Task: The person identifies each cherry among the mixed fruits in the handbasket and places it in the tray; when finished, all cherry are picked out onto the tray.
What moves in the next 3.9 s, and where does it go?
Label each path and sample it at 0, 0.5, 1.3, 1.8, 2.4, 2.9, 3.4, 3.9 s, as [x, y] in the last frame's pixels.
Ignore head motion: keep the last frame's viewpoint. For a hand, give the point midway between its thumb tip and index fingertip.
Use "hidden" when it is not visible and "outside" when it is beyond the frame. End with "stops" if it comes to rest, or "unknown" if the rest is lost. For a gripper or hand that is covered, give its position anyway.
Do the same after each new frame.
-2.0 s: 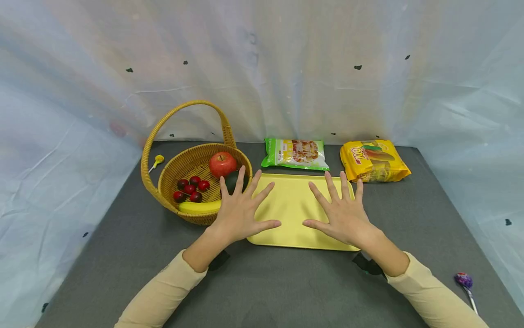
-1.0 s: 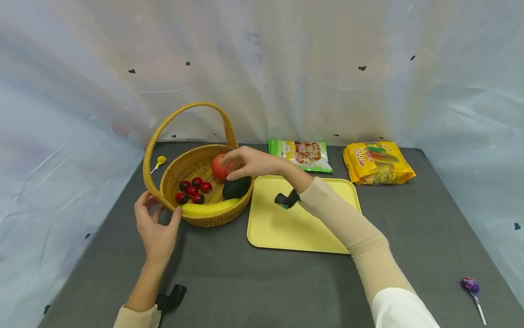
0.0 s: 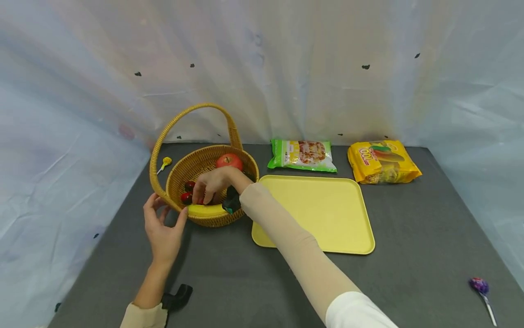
dark red cherry: [202, 185] [201, 168] [271, 179] stops
right hand: [194, 204] [193, 175] [265, 181] [263, 183] [219, 152] [194, 187] [206, 201] [208, 203]

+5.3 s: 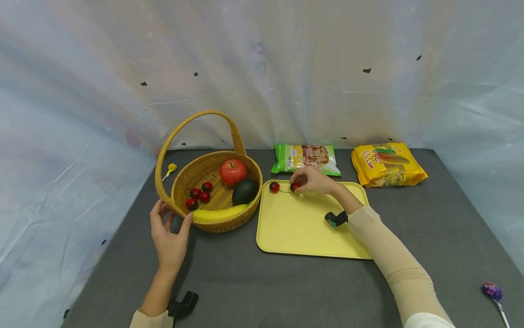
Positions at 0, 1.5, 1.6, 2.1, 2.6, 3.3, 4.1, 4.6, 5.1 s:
red cherry: [204, 197] [204, 197] [204, 197] [204, 197] [228, 187] [261, 174] [272, 204] stops
right hand: [289, 188] [219, 170] [205, 175] [192, 193] [200, 209] [250, 178] [265, 210] [264, 205] [225, 173]

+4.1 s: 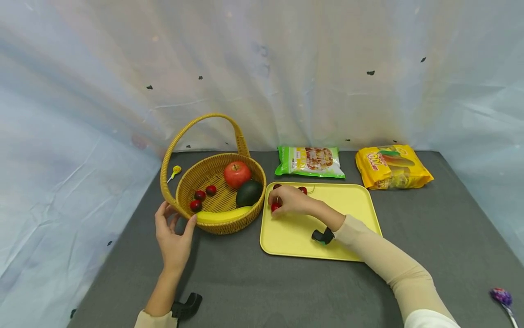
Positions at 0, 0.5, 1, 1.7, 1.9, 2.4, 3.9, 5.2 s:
dark red cherry: [211, 190] [211, 190] [211, 190] [209, 191] [208, 191] hidden [300, 208] hidden
right hand: [269, 213] [268, 207] [229, 176] [195, 191] [201, 199] [208, 198] [293, 209] [205, 182]

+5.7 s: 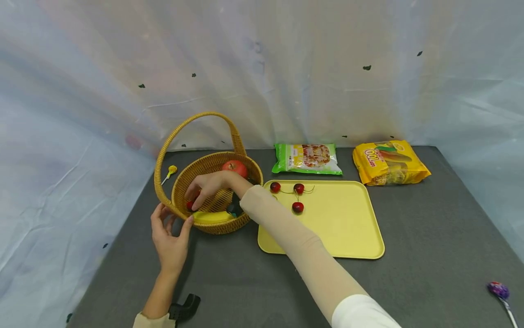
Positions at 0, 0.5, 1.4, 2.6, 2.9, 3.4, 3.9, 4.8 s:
red cherry: [191, 206] [191, 206] [191, 209] [200, 194] [202, 190] [256, 192] [276, 224] [278, 225]
right hand: [184, 204] [183, 208] [184, 215] [192, 211] [195, 195] [248, 197] [272, 229] [269, 225]

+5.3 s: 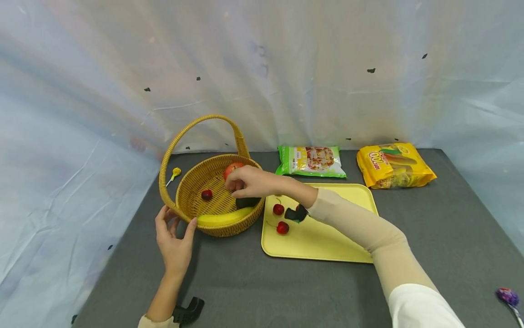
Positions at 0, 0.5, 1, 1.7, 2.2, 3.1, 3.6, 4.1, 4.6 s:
dark red cherry: [206, 195] [206, 195] [203, 191] [197, 185] [248, 196] [302, 224] [305, 225] stops
right hand: [225, 195] [184, 195] [192, 200] [194, 191] [242, 204] [296, 230] stops

